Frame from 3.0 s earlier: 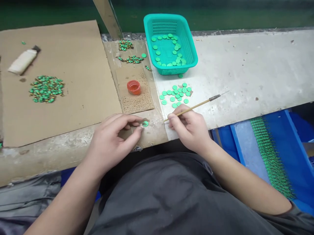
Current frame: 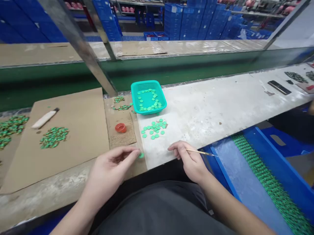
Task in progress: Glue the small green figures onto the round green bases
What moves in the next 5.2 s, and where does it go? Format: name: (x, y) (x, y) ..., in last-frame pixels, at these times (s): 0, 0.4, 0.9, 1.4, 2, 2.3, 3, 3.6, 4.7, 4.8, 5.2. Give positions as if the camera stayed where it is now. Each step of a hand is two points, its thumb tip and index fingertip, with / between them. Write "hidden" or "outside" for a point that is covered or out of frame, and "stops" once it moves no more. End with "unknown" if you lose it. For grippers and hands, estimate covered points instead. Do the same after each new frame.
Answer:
thin wooden glue brush: (195, 151) (210, 145) (210, 136) (207, 142) (189, 157) (168, 148) (139, 126) (125, 115) (123, 125) (129, 140) (135, 152)
green figure on round base: (141, 155) (175, 121) (187, 116) stops
left hand: (142, 149)/(139, 154) (174, 118)/(175, 120) (186, 110)/(184, 109) (169, 123)/(164, 123) (122, 166)/(126, 162) (122, 165)/(126, 161) (116, 167)/(121, 161) (113, 179)/(123, 168) (116, 182)/(122, 166) (116, 183)/(123, 166) (120, 184)/(127, 169)
right hand: (178, 143)/(168, 151) (198, 135)/(185, 142) (202, 136)/(195, 147) (195, 147)/(204, 125) (173, 150)/(162, 150) (153, 145)/(154, 148) (124, 131)/(131, 136) (111, 124)/(121, 131) (111, 134)/(116, 140) (116, 145)/(118, 149) (120, 157)/(122, 161)

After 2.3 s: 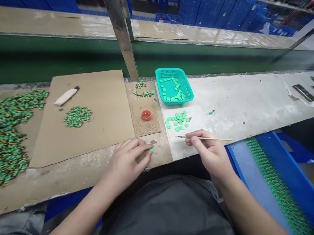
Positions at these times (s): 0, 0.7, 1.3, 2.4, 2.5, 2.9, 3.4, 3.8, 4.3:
thin wooden glue brush: (206, 138) (179, 113) (161, 99) (167, 109) (169, 126) (169, 139) (168, 143) (168, 143) (158, 96)
left hand: (149, 150)/(151, 148) (144, 152)/(149, 146) (140, 163)/(149, 154) (142, 166)/(149, 152) (142, 167)/(149, 152) (144, 169)/(151, 155) (144, 169)/(150, 160) (144, 170)/(151, 157) (143, 167)/(150, 150)
right hand: (192, 134)/(186, 138) (159, 117)/(163, 123) (142, 108)/(150, 116) (145, 118)/(149, 125) (148, 130)/(150, 134) (149, 142)/(151, 147) (147, 145)/(149, 149) (147, 145)/(149, 149) (141, 108)/(148, 116)

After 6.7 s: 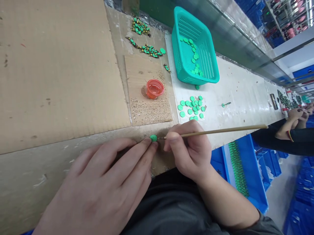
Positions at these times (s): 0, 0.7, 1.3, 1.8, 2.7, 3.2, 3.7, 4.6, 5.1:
thin wooden glue brush: (212, 132) (189, 172) (206, 173) (209, 170) (241, 194) (206, 160) (213, 139) (222, 143) (197, 128)
round green base: (154, 138) (155, 142) (152, 145) (152, 145) (152, 145) (152, 145) (152, 145) (155, 142) (157, 140)
small green and gold figure: hidden hidden hidden hidden (208, 199) (161, 147) (160, 148) (164, 147) (166, 145)
left hand: (142, 172)/(155, 150) (148, 165)/(158, 151) outside/(2, 152) unknown
right hand: (167, 136)/(170, 145) (172, 151)/(164, 153) (187, 158)/(178, 162) (193, 161)/(181, 165) (215, 192)/(201, 198) (206, 145)/(196, 127) (206, 142)/(205, 148) (212, 148)/(221, 145) (176, 143)/(180, 153)

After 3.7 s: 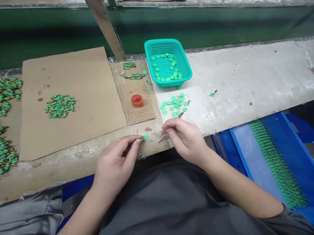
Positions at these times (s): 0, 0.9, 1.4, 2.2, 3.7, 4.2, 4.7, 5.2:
thin wooden glue brush: (172, 126) (170, 128) (164, 121) (145, 126) (158, 131) (155, 136) (178, 126) (186, 128)
round green base: (146, 137) (147, 136) (149, 135) hidden (147, 137) (147, 137) (147, 137) (150, 148)
small green and gold figure: (142, 138) (145, 137) (148, 136) hidden hidden hidden (143, 137) (146, 143)
left hand: (139, 142)/(142, 140) (143, 139)/(148, 137) (145, 138)/(148, 136) (145, 138)/(147, 137) (144, 140)/(145, 140) (143, 140)/(144, 140) (143, 142)/(146, 135) (145, 138)/(143, 142)
right hand: (167, 129)/(162, 133) (165, 132)/(163, 129) (149, 133)/(158, 140) (139, 136)/(142, 137) (144, 141)/(146, 142) (140, 144)/(141, 142) (157, 134)/(160, 138) (171, 132)/(170, 136)

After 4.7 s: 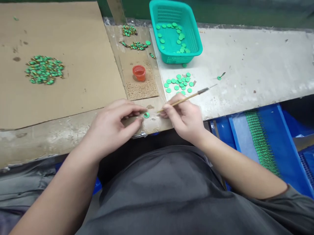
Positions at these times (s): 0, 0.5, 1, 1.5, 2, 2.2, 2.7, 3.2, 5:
thin wooden glue brush: (184, 100) (192, 104) (194, 109) (246, 113) (285, 99) (286, 97) (288, 118) (259, 104) (141, 29)
round green base: (147, 115) (152, 122) (163, 115) (213, 75) (213, 77) stops
small green and gold figure: (144, 114) (149, 115) (161, 108) (216, 71) (216, 75) stops
left hand: (144, 118)/(147, 112) (149, 107)/(145, 115) (165, 97)/(155, 108) (220, 69)/(213, 73) (198, 52)/(189, 63) (183, 68)/(178, 71) (182, 73)/(174, 71) (140, 106)/(136, 114) (135, 130)/(143, 119)
right hand: (161, 106)/(163, 114) (176, 106)/(173, 114) (179, 111)/(176, 118) (241, 109)/(229, 115) (273, 105)/(280, 89) (274, 106)/(283, 88) (282, 112)/(274, 108) (264, 95)/(236, 104) (119, 45)/(133, 64)

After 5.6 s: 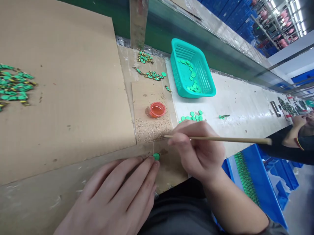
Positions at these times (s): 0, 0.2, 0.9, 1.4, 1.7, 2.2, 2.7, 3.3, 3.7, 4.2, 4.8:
thin wooden glue brush: (216, 139) (214, 166) (210, 174) (218, 168) (223, 115) (192, 89) (192, 89) (217, 160) (211, 159) (209, 158) (208, 158)
left hand: (143, 194)/(158, 174) (142, 196)/(158, 177) (140, 200)/(157, 181) (147, 197)/(158, 178) (147, 196)/(159, 175) (148, 194)/(159, 174) (148, 193)/(159, 174) (147, 194)/(157, 176) (148, 198)/(156, 177) stops
right hand: (170, 137)/(174, 149) (180, 160)/(178, 164) (171, 165)/(175, 179) (184, 162)/(180, 165) (190, 116)/(185, 118) (160, 99)/(166, 110) (161, 99)/(166, 110) (174, 158)/(177, 164) (168, 160)/(173, 168) (166, 159)/(172, 167) (164, 160)/(167, 165)

